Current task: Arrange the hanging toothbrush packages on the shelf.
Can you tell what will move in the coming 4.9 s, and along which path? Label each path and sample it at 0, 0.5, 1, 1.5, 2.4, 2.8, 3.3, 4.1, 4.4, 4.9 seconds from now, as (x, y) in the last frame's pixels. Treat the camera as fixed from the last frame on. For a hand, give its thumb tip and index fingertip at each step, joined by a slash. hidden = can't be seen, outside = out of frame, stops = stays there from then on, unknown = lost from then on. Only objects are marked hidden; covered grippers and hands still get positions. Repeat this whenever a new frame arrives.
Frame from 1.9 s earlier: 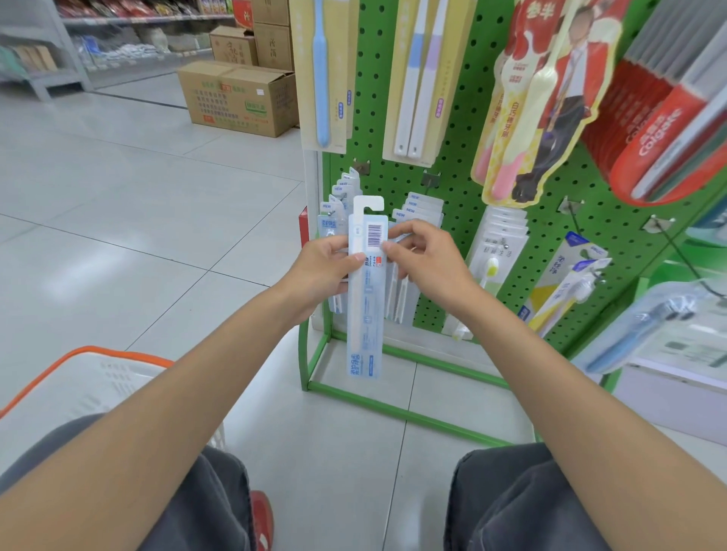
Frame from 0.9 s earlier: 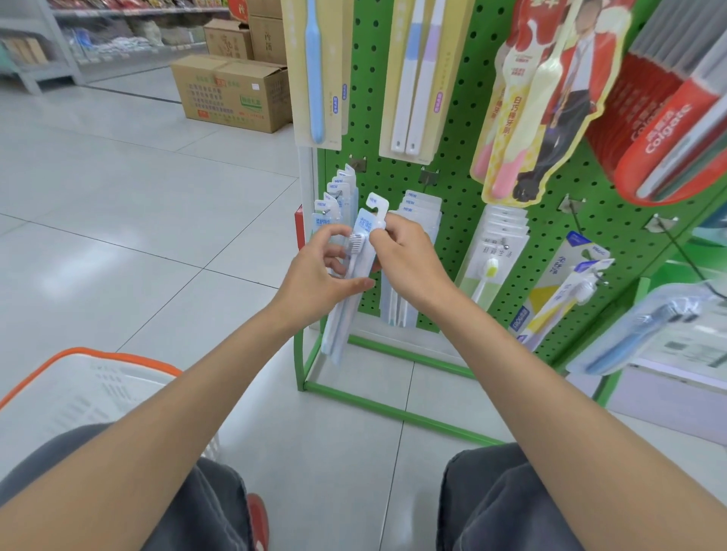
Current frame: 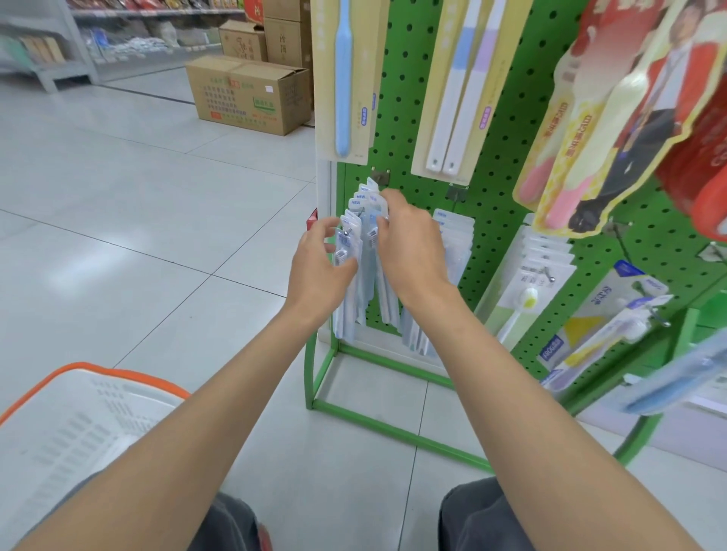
light blue single toothbrush package: hidden hidden hidden hidden (375, 264) (382, 288) (385, 327) (359, 304) (357, 300) (372, 282)
left hand: (351, 256)/(339, 220) (354, 252)/(351, 218) (360, 253)/(356, 218) (356, 250)/(351, 215) (357, 247)/(354, 217) (350, 255)/(332, 219) (398, 297)/(394, 280) (364, 239)/(358, 245) (360, 234)/(355, 239) (400, 249)/(369, 228)
right hand: (395, 223)/(386, 193) (391, 219)/(376, 196) (382, 222)/(365, 199) (399, 210)/(379, 190) (391, 204)/(389, 212) (402, 231)/(404, 241) (402, 251)/(401, 266) (369, 285)/(377, 324) (367, 342)/(384, 361) (384, 385)/(387, 386)

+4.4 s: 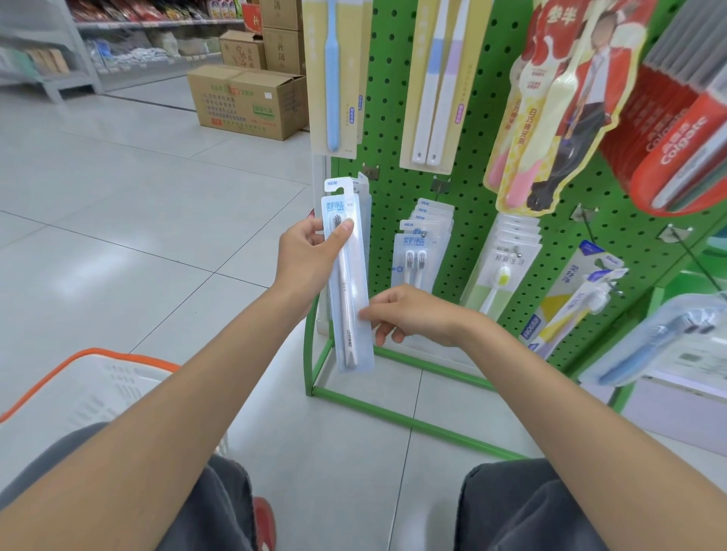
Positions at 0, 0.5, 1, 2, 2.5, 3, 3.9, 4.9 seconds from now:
light blue single toothbrush package: (348, 276) (361, 261) (363, 276) (381, 292) (384, 302) (376, 254) (364, 240) hidden
left hand: (349, 218)/(345, 223) (383, 230)/(357, 214) (365, 232)/(371, 211) (381, 258)/(391, 258) (391, 272)/(391, 266) (340, 228)/(342, 232) (325, 229)/(331, 223) (320, 228)/(327, 218)
right hand: (357, 315)/(372, 329) (373, 353)/(376, 354) (353, 343)/(369, 330) (428, 227)/(423, 231) (391, 218)/(389, 234) (382, 202)/(396, 226) (378, 199)/(382, 200) (379, 186)/(362, 177)

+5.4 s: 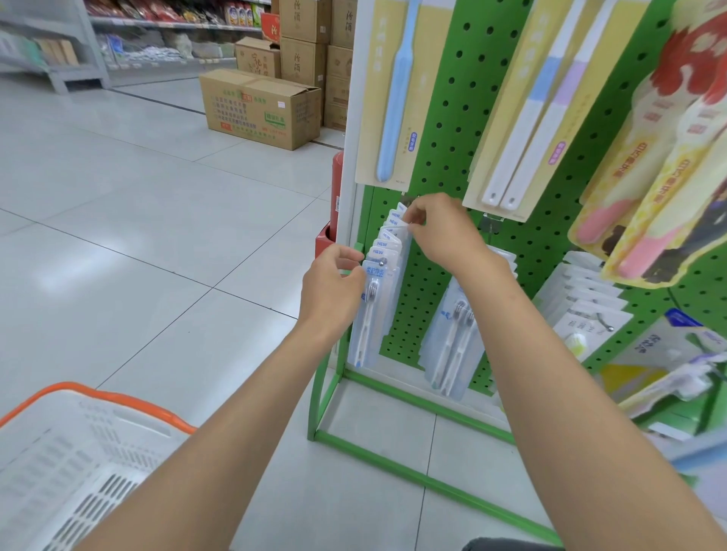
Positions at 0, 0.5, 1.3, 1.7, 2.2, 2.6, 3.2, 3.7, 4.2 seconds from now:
light blue single toothbrush package: hidden (408, 295) (405, 334) (414, 361) (414, 362) (418, 355) (384, 323) (378, 305) (400, 333)
left hand: (355, 268)/(361, 257) (358, 269)/(362, 259) (388, 306)/(382, 281) (423, 328)/(427, 320) (428, 318)/(430, 318) (410, 282)/(415, 284) (358, 250)/(374, 260) (385, 264)/(370, 236) (392, 286)/(409, 275)
right hand: (423, 223)/(408, 221) (440, 239)/(426, 240) (436, 279)/(420, 275) (428, 293)/(433, 286) (453, 283)/(451, 287) (428, 316)/(433, 341) (405, 420)/(411, 423) (386, 404)/(389, 344) (398, 369)/(402, 358)

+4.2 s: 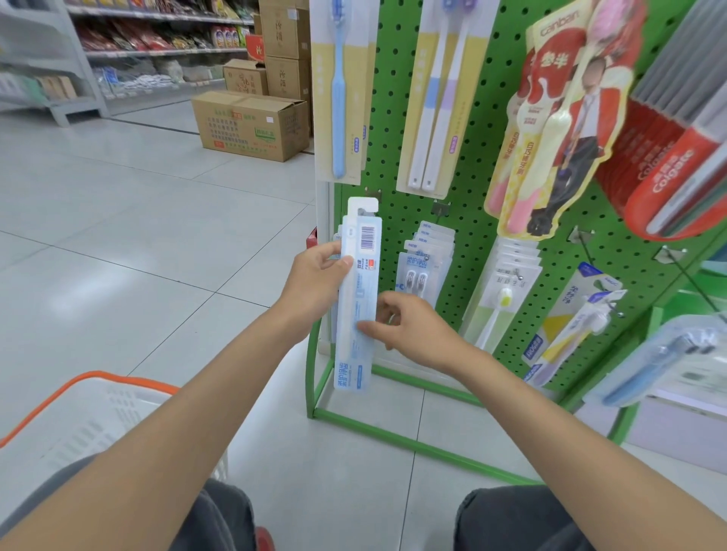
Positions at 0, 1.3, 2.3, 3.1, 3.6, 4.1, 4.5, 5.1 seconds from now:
light blue single toothbrush package: (358, 295) (361, 300) (377, 267) (366, 257) hidden hidden hidden hidden
light blue single toothbrush package: hidden hidden hidden hidden hidden hidden (373, 265) (369, 297)
left hand: (348, 258)/(362, 250) (386, 281)/(365, 267) (343, 251)/(343, 249) (336, 251)/(339, 250) (334, 252)/(338, 249) (334, 253)/(338, 251) (333, 255)/(337, 252) (352, 271)/(352, 264)
right hand: (358, 323)/(362, 317) (387, 231)/(398, 260) (387, 214)/(395, 228) (373, 211)/(370, 214) (376, 205)/(372, 204) (383, 205)/(380, 213) (390, 215)/(395, 221) (398, 246)/(395, 254)

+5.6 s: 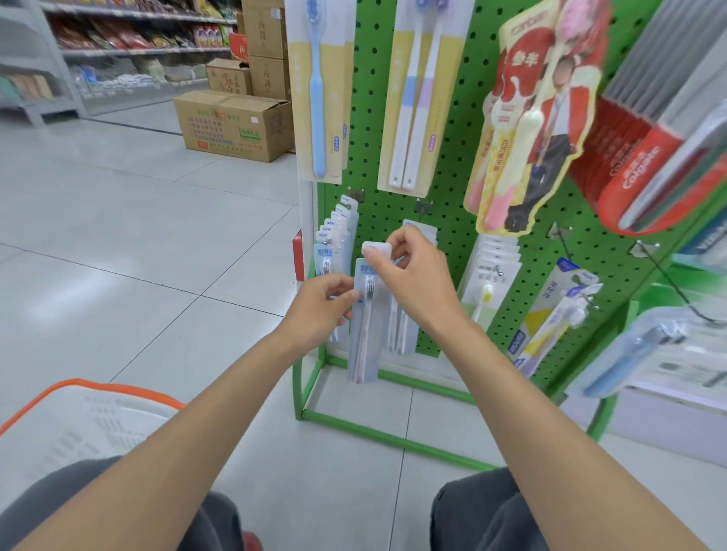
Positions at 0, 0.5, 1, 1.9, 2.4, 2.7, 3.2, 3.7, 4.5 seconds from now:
light blue single toothbrush package: (368, 314) (354, 303) (327, 280) (335, 274) (362, 303) (377, 311) (367, 300) (355, 289) (357, 253)
left hand: (356, 291)/(363, 295) (341, 265)/(349, 263) (308, 243)/(313, 239) (325, 248)/(323, 229) (360, 273)/(366, 256) (375, 277)/(381, 259) (386, 295)/(370, 274) (377, 285)/(348, 264) (330, 244)/(324, 276)
right hand: (369, 246)/(383, 257) (364, 257)/(373, 285) (328, 370)/(356, 370) (323, 338)/(333, 334) (398, 239)/(395, 237) (404, 239)/(396, 241) (360, 235)/(351, 246) (385, 236)/(381, 254) (372, 208)/(375, 215)

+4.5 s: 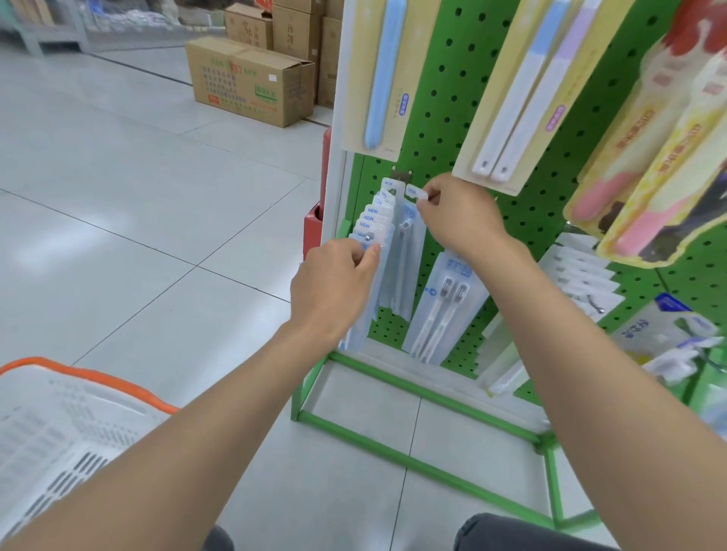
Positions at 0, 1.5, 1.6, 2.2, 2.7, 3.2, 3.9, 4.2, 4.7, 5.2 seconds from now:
light blue single toothbrush package: (404, 253) (386, 256) (386, 256) hidden hidden hidden hidden hidden hidden hidden
light blue single toothbrush package: hidden hidden hidden (393, 244) (396, 249) (400, 256) (393, 329) (396, 340) (391, 319) (360, 307)
left hand: (372, 237)/(357, 278) (348, 242)/(342, 280) (348, 244)/(343, 279) (352, 248)/(346, 281) (357, 247)/(355, 280) (349, 239)/(341, 272) (412, 287)/(398, 262) (427, 300)/(418, 289) (373, 233)/(369, 238) (336, 213)/(342, 221)
right hand: (427, 196)/(426, 206) (416, 184)/(412, 173) (415, 186)/(411, 170) (402, 186)/(405, 190) (412, 189)/(405, 188) (417, 199)/(423, 194) (435, 253)/(426, 267) (428, 252)/(438, 275) (389, 306)/(422, 338) (373, 418)/(409, 417)

